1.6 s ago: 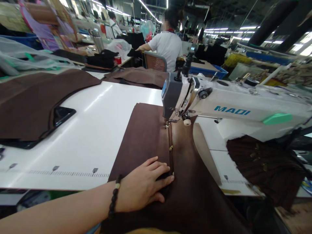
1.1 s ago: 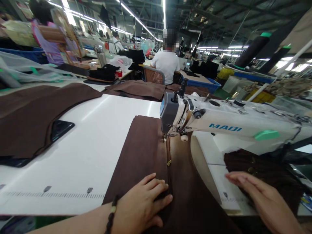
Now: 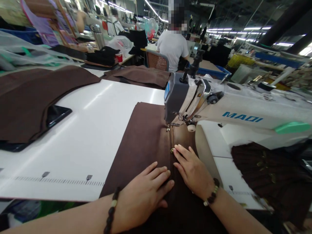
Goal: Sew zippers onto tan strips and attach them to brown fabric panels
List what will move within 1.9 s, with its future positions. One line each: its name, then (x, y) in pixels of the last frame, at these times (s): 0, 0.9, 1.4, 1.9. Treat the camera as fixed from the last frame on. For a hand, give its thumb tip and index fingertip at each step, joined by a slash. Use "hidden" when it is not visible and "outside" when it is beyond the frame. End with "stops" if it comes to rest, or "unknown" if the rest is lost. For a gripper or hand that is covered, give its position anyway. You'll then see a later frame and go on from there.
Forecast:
brown fabric panel with zipper: (167, 162) (167, 142) (166, 134) (166, 132)
left hand: (170, 205)/(174, 184) (167, 167)/(172, 157) (166, 154)/(171, 146) (168, 156)/(171, 146)
right hand: (177, 162)/(171, 150) (174, 140)/(171, 132) (173, 133)/(171, 131) (173, 132)/(170, 130)

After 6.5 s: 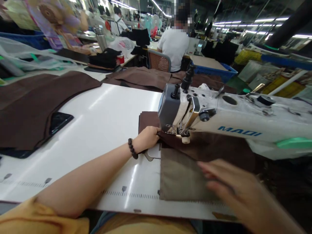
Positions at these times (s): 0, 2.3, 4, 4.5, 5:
left hand: (157, 135)/(163, 139) (170, 150)/(167, 151) (169, 161)/(165, 141) (168, 159)/(164, 140) (168, 158)/(164, 140)

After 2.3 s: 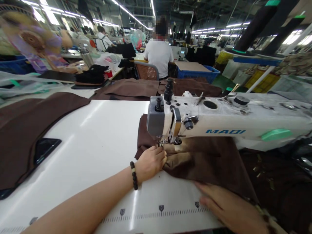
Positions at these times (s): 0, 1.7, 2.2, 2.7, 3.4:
brown fabric panel with zipper: (195, 158) (189, 157) stops
left hand: (167, 159)/(164, 161) (168, 171)/(161, 150) (167, 168)/(160, 149) stops
right hand: (206, 211)/(194, 194) (168, 163)/(164, 151) unknown

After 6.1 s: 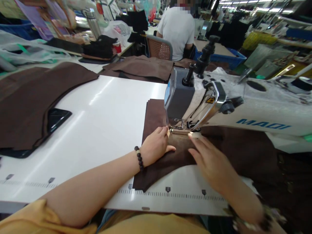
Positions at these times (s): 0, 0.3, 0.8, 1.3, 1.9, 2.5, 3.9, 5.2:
brown fabric panel with zipper: (193, 146) (200, 144) (200, 146) (201, 147) (201, 146) (195, 146) (177, 173) (207, 201)
left hand: (176, 151)/(168, 134) (176, 151)/(168, 134) (177, 151)/(168, 135) (176, 150)/(169, 133) (176, 148)/(169, 133) (170, 142)/(169, 129) (170, 154)/(172, 147) (174, 222)/(183, 209)
right hand: (191, 150)/(188, 136) (177, 144)/(176, 132) (178, 145)/(176, 133) (179, 143)/(176, 132) (178, 142)/(176, 131) (188, 147)/(182, 136) (179, 153)/(172, 145) (200, 227)/(193, 195)

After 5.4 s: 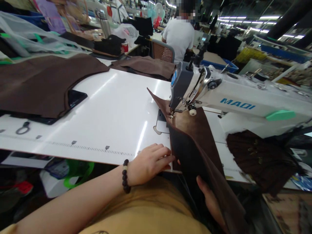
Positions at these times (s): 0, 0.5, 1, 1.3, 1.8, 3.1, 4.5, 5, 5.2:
brown fabric panel with zipper: (196, 153) (196, 153) (183, 153) (181, 153) (179, 155) (177, 149) (176, 139) (175, 137) (175, 135)
left hand: (173, 163)/(175, 158) (177, 167)/(175, 169) (166, 164)/(164, 169) (170, 146)/(168, 142) (163, 184)/(171, 153) (172, 169)/(174, 158) (168, 150)/(173, 140) (168, 147)/(171, 139) (168, 144)/(171, 136)

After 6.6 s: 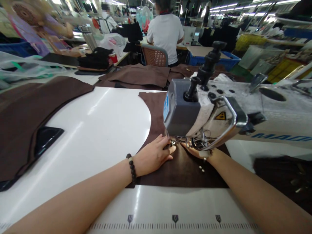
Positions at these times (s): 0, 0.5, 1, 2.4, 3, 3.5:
brown fabric panel with zipper: (178, 147) (178, 146) (187, 157) (196, 171) (196, 174) (198, 175)
left hand: (173, 156)/(176, 149) (173, 155)/(174, 149) (165, 150)/(168, 147) (180, 172)/(173, 150) (181, 172)/(174, 147) (180, 172)/(173, 146)

